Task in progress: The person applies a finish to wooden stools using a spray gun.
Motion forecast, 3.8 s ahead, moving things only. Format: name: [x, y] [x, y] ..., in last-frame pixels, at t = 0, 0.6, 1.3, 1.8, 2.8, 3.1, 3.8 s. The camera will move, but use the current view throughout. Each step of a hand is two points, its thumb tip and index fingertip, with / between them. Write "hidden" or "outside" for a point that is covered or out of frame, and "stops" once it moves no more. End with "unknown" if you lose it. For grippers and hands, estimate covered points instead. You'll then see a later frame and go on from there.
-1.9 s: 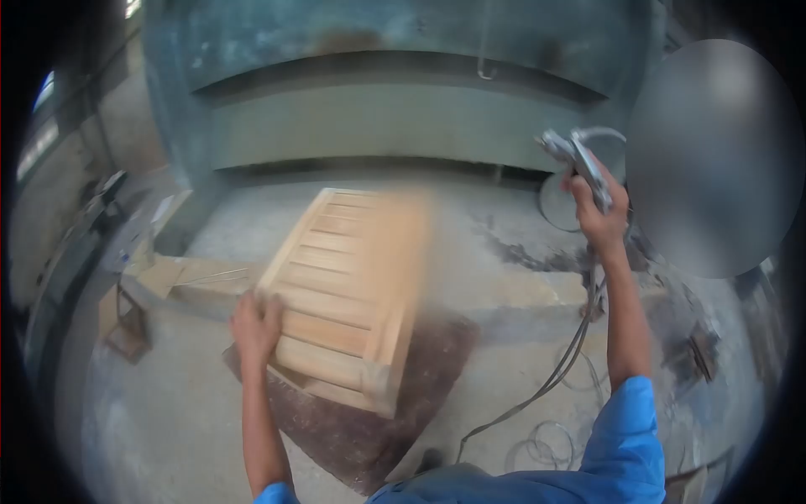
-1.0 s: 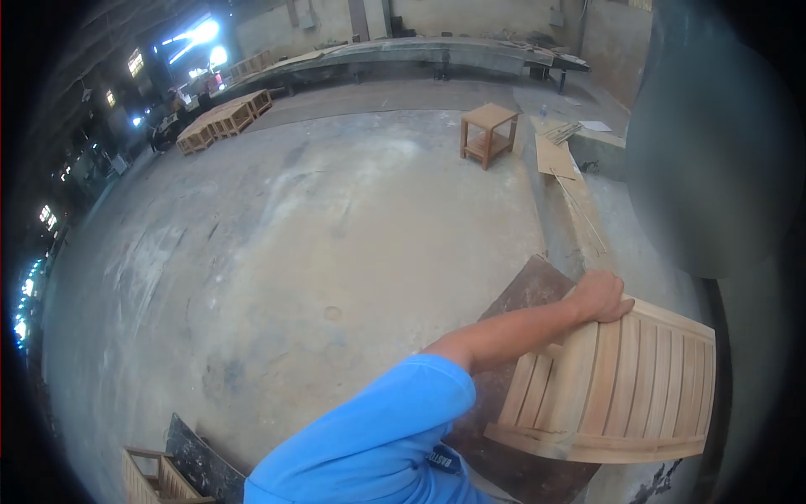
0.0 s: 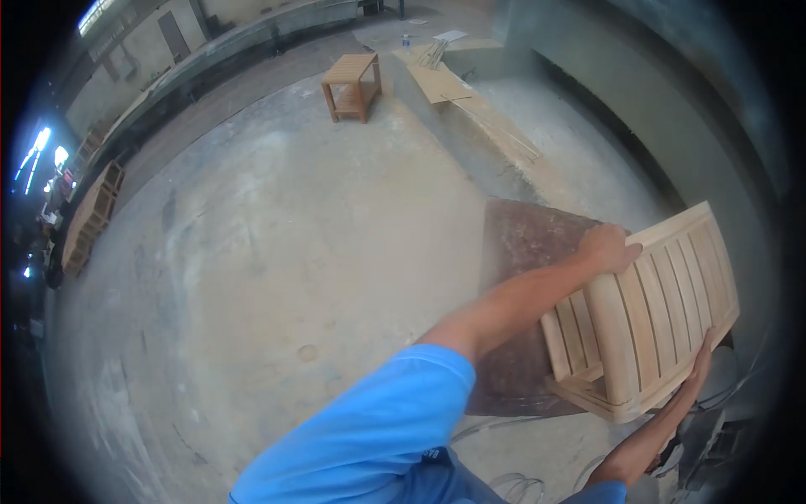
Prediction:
slatted wooden stool: [649, 315] [514, 364] [205, 201] [123, 220] [96, 213] [95, 202] [104, 224]
left hand: [636, 248]/[613, 251] [492, 329]/[512, 315] [173, 211]/[189, 208] [107, 243]/[115, 244] [85, 224]/[89, 226] [84, 209]/[89, 212] [97, 223]/[100, 228]
right hand: [712, 327]/[696, 332] [543, 373]/[549, 358] [215, 187]/[237, 191] [140, 190]/[151, 193] [105, 194]/[112, 196] [102, 193]/[109, 194] [109, 218]/[113, 220]

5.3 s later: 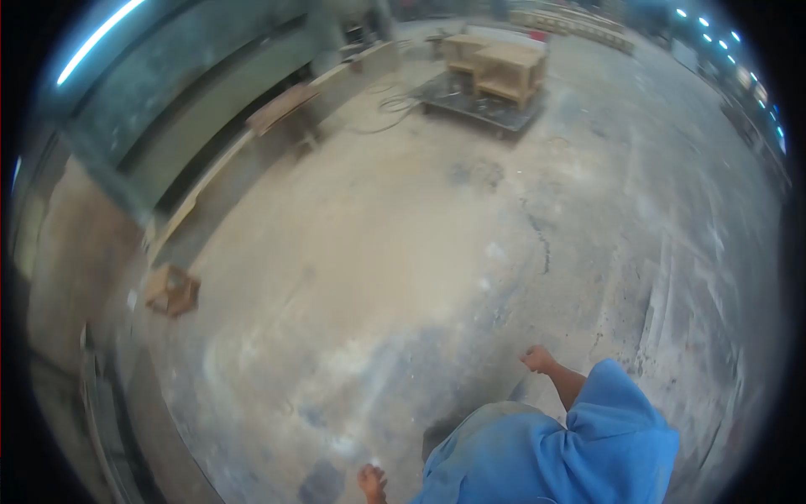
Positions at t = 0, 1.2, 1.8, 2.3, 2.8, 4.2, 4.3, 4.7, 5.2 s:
slatted wooden stool: [510, 72] [510, 72] [510, 72] [510, 72] [508, 72] [440, 79] [422, 79] [353, 72] [294, 61]
left hand: [370, 466]/[369, 465] [376, 192]/[375, 197] [379, 89]/[378, 92] unknown
right hand: [519, 357]/[526, 356] [499, 145]/[504, 152] [477, 119]/[478, 126] unknown

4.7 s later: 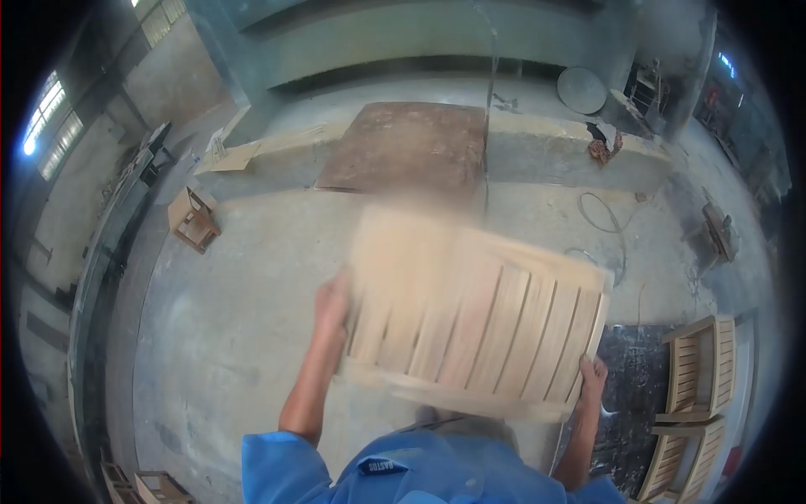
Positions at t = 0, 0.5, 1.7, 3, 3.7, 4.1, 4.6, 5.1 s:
slatted wooden stool: [472, 315] [400, 119] [413, 88] [412, 82] [419, 83] [417, 89] [413, 98] [411, 96]
metal spray gun with hose: outside outside outside [477, 12] [487, 26] [498, 42] [443, 85] [428, 91]
left hand: [348, 271]/[355, 278] [292, 86]/[300, 96] [356, 63]/[349, 66] [354, 63]/[342, 63] [362, 65]/[347, 65] stops
right hand: [582, 360]/[579, 354] [500, 114]/[496, 116] [466, 1]/outside [465, 14]/[469, 9] [480, 28]/[481, 23] [490, 43]/[491, 40] [443, 93]/[438, 84] [427, 99]/[421, 90]

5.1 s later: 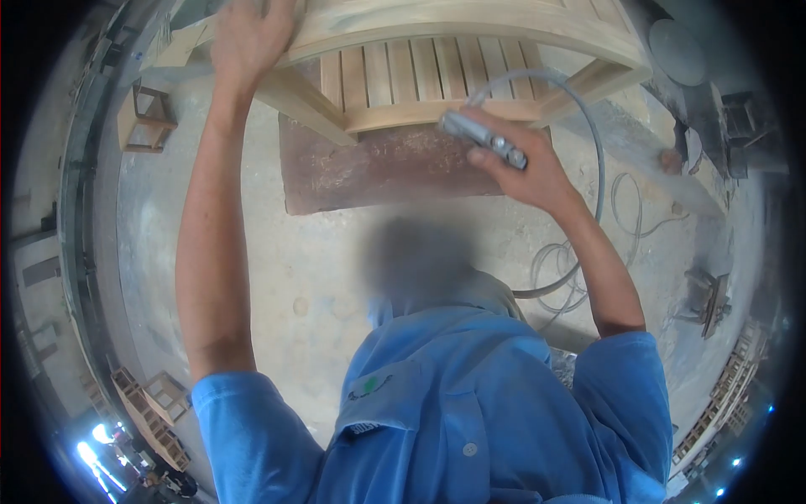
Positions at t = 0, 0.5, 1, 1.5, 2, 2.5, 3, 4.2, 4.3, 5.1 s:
slatted wooden stool: [435, 60] [441, 54] [442, 62] [435, 58] [443, 61] [453, 61] [454, 58] [432, 48] [432, 47] [430, 32]
metal spray gun with hose: [484, 137] [495, 113] [507, 93] [525, 116] [541, 153] [558, 169] [567, 162] [517, 182] [526, 176] [405, 46]
left hand: outside outside outside outside outside outside outside outside outside [363, 16]/outside
right hand: [471, 148]/[463, 104] [480, 128]/[478, 86] [489, 106]/[494, 68] [507, 130]/[510, 88] [525, 163]/[531, 120] [545, 176]/[549, 134] [556, 167]/[560, 129] [505, 198]/[514, 148] [509, 194]/[521, 143] [387, 52]/[393, 45]

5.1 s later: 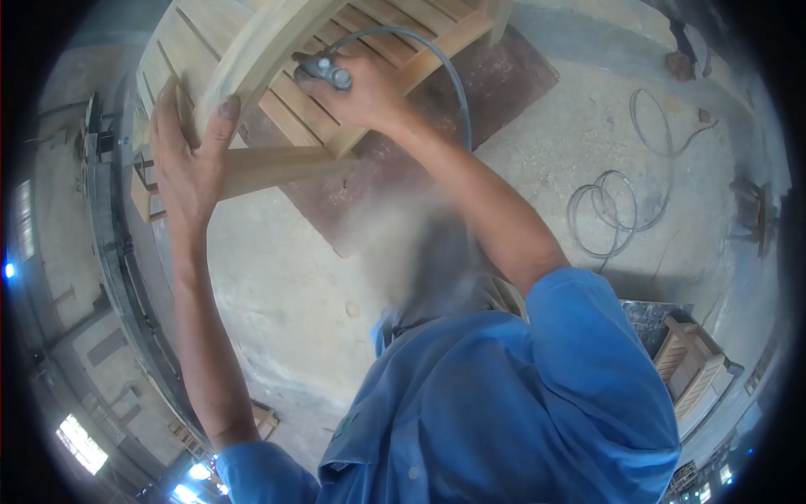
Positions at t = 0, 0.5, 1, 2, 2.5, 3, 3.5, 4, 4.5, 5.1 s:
slatted wooden stool: [290, 88] [296, 48] outside [285, 57] [256, 70] [272, 73] [337, 57] [338, 21] [318, 6] outside
metal spray gun with hose: [324, 71] [348, 41] outside [507, 205] [442, 213] [381, 219] [391, 198] [279, 128] [354, 153] [339, 119]
left hand: [235, 97]/[176, 82] [230, 88]/[169, 81] [239, 88]/[170, 75] [224, 176]/[236, 163] [223, 179]/[236, 161] [141, 200]/[130, 177] [279, 97]/[261, 23] outside unknown
right hand: [305, 89]/[314, 74] [329, 50]/[337, 41] outside [470, 199]/[519, 172] [419, 211]/[462, 192] [373, 244]/[384, 191] [373, 217]/[378, 176] [301, 185]/[302, 126] [329, 165]/[340, 135] [308, 129]/[331, 80]

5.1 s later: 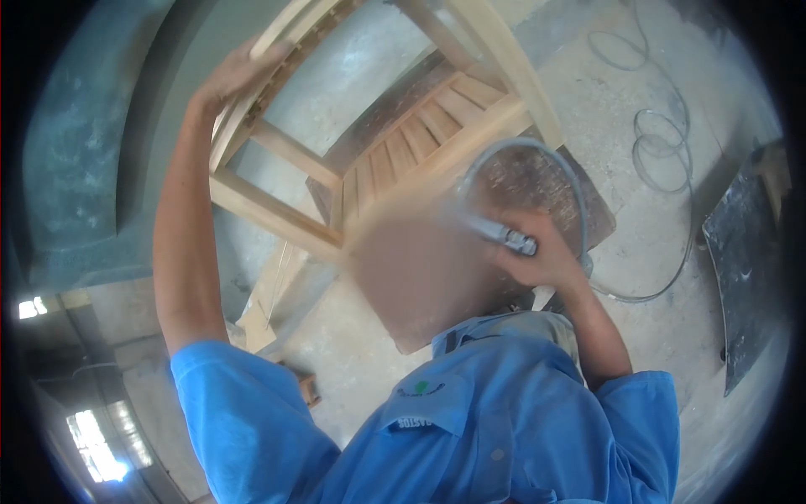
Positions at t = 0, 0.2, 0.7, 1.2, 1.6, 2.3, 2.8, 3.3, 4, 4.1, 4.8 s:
slatted wooden stool: [378, 132] [389, 126] [368, 121] [363, 114] [376, 105] [386, 125] [381, 158] [394, 158] [428, 155] [422, 158] [432, 231]
metal spray gun with hose: [500, 234] [511, 258] [485, 258] [286, 258] [535, 227] [576, 290] [484, 344] [608, 292] [722, 231] [713, 235] [700, 416]
brown square turntable stand: [447, 208] [447, 208] [447, 208] [447, 208] [447, 208] [447, 208] [447, 208] [447, 208] [447, 208] [447, 208] [518, 254]
left hand: [287, 49]/[273, 41] [291, 61]/[275, 38] [280, 200]/[268, 206] [278, 202]/[269, 204] [282, 194]/[277, 198] [277, 186]/[273, 186] [280, 190]/[275, 190] [287, 193]/[283, 194] [332, 242]/[321, 238] [333, 247]/[322, 241] [473, 373]/[479, 345]
right hand: [482, 257]/[472, 211] [494, 275]/[489, 229] [477, 303]/[482, 236] [297, 285]/[277, 237] [490, 263]/[528, 187] [555, 310]/[578, 268] [475, 353]/[475, 319] [587, 306]/[604, 280] [724, 253]/[706, 239] [729, 261]/[712, 231] [693, 443]/[689, 406]

